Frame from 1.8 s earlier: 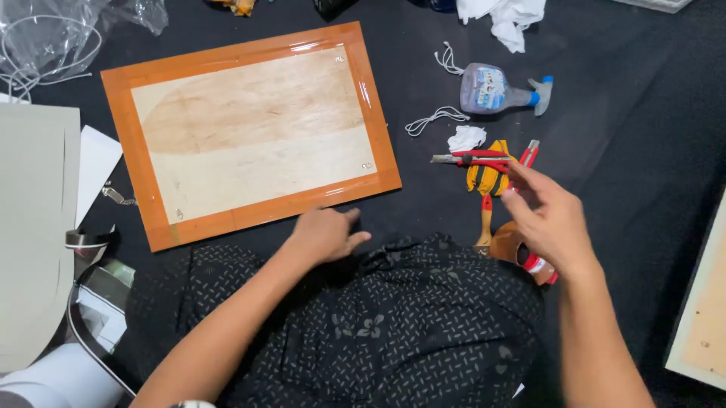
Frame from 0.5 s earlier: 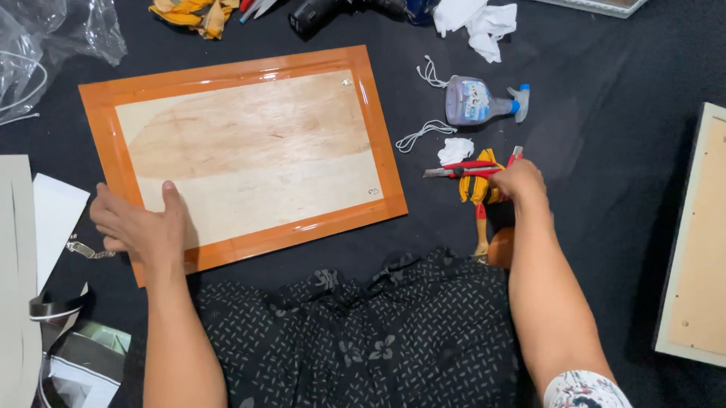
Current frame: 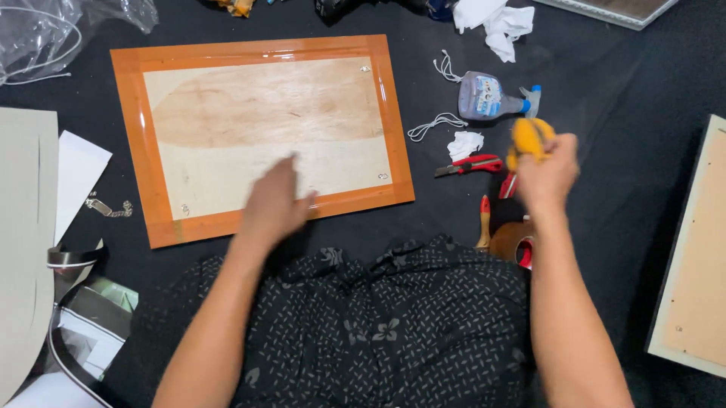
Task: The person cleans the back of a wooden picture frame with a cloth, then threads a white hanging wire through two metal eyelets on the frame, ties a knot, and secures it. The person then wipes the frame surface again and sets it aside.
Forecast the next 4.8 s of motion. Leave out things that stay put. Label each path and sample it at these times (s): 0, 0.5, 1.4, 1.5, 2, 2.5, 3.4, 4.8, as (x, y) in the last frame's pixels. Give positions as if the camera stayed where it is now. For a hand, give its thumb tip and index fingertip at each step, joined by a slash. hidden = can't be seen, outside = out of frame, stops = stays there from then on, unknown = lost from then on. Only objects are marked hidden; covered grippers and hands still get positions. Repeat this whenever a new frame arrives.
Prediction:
yellow cloth with dark stripes: (530, 141) (404, 181) (389, 132) (398, 177) (380, 65) (384, 88) (388, 55) (162, 203)
left hand: (315, 198)/(292, 156) (403, 256)/(398, 203) (412, 254)/(405, 204) (414, 254)/(406, 207) (405, 236)/(409, 207) (403, 236)/(410, 208) (404, 242)/(405, 207) (156, 137)/(123, 138)
right hand: (531, 158)/(546, 152) (415, 210)/(398, 180) (393, 138)/(390, 125) (401, 182)/(394, 169) (387, 64)/(385, 58) (393, 88)/(386, 77) (397, 46)/(396, 48) (155, 233)/(177, 232)

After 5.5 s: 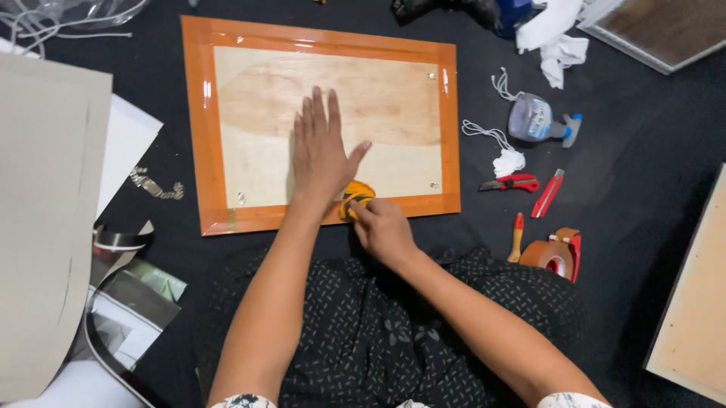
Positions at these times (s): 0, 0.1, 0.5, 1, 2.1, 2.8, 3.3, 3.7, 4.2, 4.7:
wooden picture frame with orange taped border: (329, 128) (331, 127) (332, 125) (339, 119) (325, 103) (325, 112) (313, 126) (334, 129) (348, 136) (347, 135)
yellow cloth with dark stripes: (355, 198) (370, 199) (457, 189) (451, 71) (384, 42) (209, 79) (250, 102) (285, 193) (465, 204) (482, 210)
left hand: (369, 146)/(331, 92) (383, 170)/(361, 116) (387, 185)/(362, 131) (388, 184)/(361, 133) (385, 181)/(363, 130) (392, 185)/(378, 145) (324, 198)/(312, 185) (273, 161)/(217, 161) (280, 158)/(219, 161) (280, 153)/(212, 158)
right hand: (359, 219)/(350, 205) (374, 220)/(367, 206) (453, 204)/(452, 193) (450, 85)/(446, 74) (377, 57)/(379, 46) (215, 115)/(209, 104) (298, 89)/(286, 90) (269, 220)/(268, 213) (470, 215)/(478, 213) (479, 219)/(488, 208)

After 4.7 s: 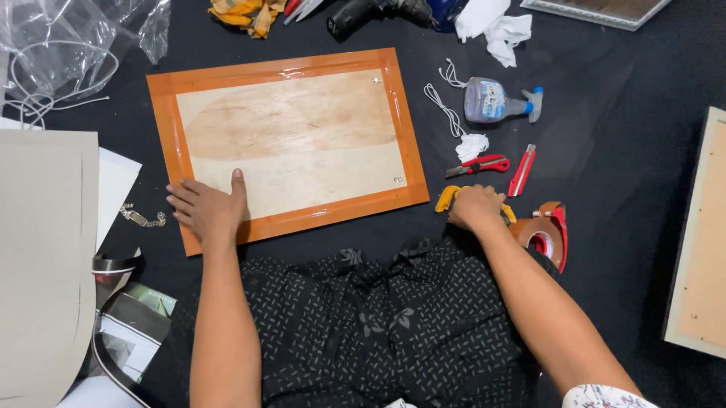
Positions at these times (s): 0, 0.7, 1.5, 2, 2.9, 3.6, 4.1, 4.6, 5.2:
wooden picture frame with orange taped border: (292, 146) (289, 161) (290, 151) stops
yellow cloth with dark stripes: (456, 199) (476, 209) stops
white hanging cord: (445, 110) (445, 110) (355, 181) (357, 177) (356, 172) (370, 182) (367, 194) (370, 197) (373, 199)
left hand: (237, 171)/(184, 184) (215, 165)/(149, 178) (355, 163)/(357, 167) (360, 170)/(357, 162) (356, 164)/(351, 158) (363, 168)/(363, 165) (364, 182)/(363, 182) stops
right hand: (456, 209)/(466, 198) (423, 179)/(424, 172) (384, 187)/(366, 182) (361, 163)/(356, 153) (373, 157)/(368, 148) (367, 165)/(366, 163) (365, 178)/(366, 174) (370, 184)/(372, 181) (372, 185)/(373, 182)

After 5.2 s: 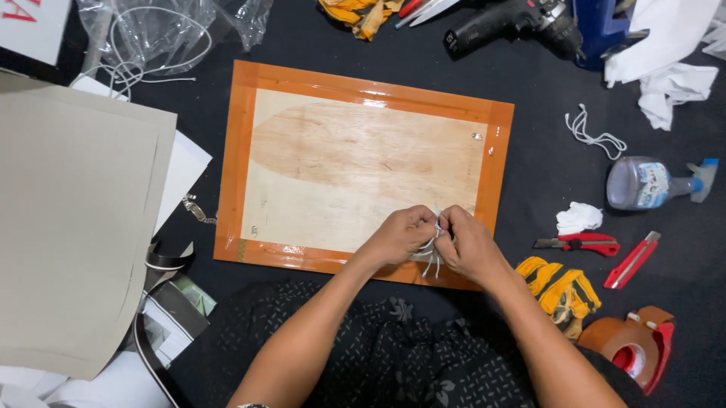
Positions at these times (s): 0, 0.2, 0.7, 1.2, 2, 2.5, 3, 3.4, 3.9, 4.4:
white hanging cord: (436, 238) (434, 234) (436, 233) (473, 230) (449, 177) (445, 197) (437, 189) (449, 193) stops
left hand: (436, 230)/(434, 231) (434, 223)/(434, 225) (433, 230)/(432, 227) (385, 184)/(388, 181) (344, 156)/(356, 158) (297, 152)/(300, 153) (313, 144)/(316, 136) (445, 258)/(448, 242) stops
right hand: (442, 231)/(444, 228) (444, 230)/(445, 229) (446, 222)/(438, 224) (485, 211)/(482, 214) (567, 200)/(559, 209) (633, 176)/(626, 192) (529, 197)/(582, 157) (456, 265)/(460, 261) (454, 255)/(461, 259) (464, 258)/(466, 263)

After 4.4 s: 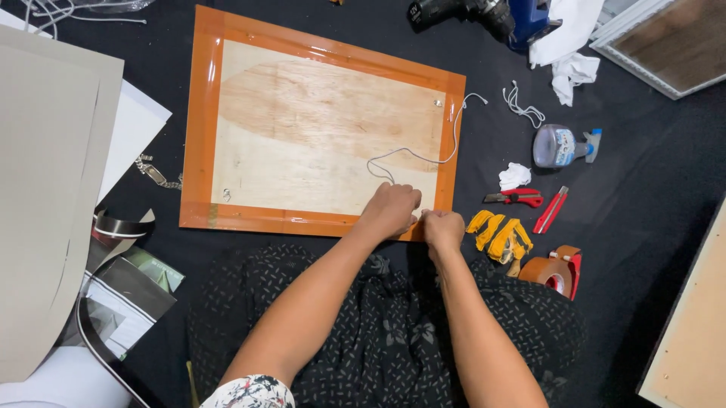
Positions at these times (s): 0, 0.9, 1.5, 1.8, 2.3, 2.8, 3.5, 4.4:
right hand: (427, 217)/(428, 222) (435, 209)/(432, 204) (448, 110)/(449, 104) (441, 103)/(445, 107) (441, 100)/(441, 109) (435, 98)/(438, 107) (441, 107)/(446, 114) (448, 104)/(441, 107)

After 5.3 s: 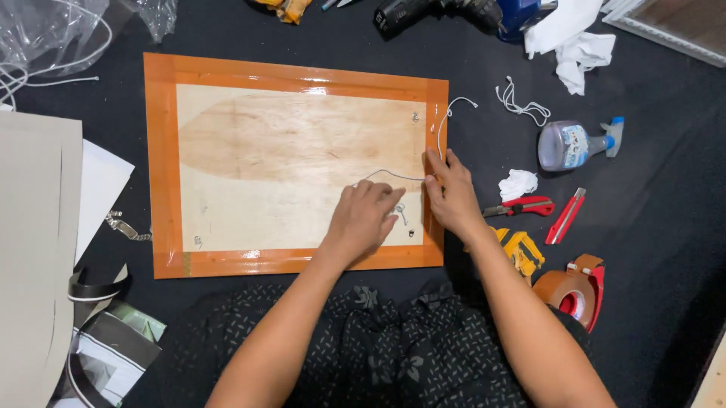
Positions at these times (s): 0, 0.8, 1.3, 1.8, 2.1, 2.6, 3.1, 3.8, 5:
white hanging cord: (406, 177) (396, 166) (395, 164) (405, 167) (402, 166) (399, 165) (328, 152) (380, 154) (385, 145)
left hand: (393, 217)/(401, 195) (247, 140)/(254, 154) (199, 134)/(215, 148) (379, 178)/(378, 164) (378, 170)/(380, 167) (384, 171)/(385, 171) (221, 125)/(224, 129) (287, 138)/(287, 141) (287, 138)/(290, 136)
right hand: (431, 177)/(428, 148) (540, 161)/(541, 150) (557, 146)/(558, 138) (407, 191)/(405, 175) (401, 193)/(399, 187) (399, 197)/(395, 192) (436, 186)/(436, 185) (490, 144)/(484, 147) (492, 146)/(491, 138)

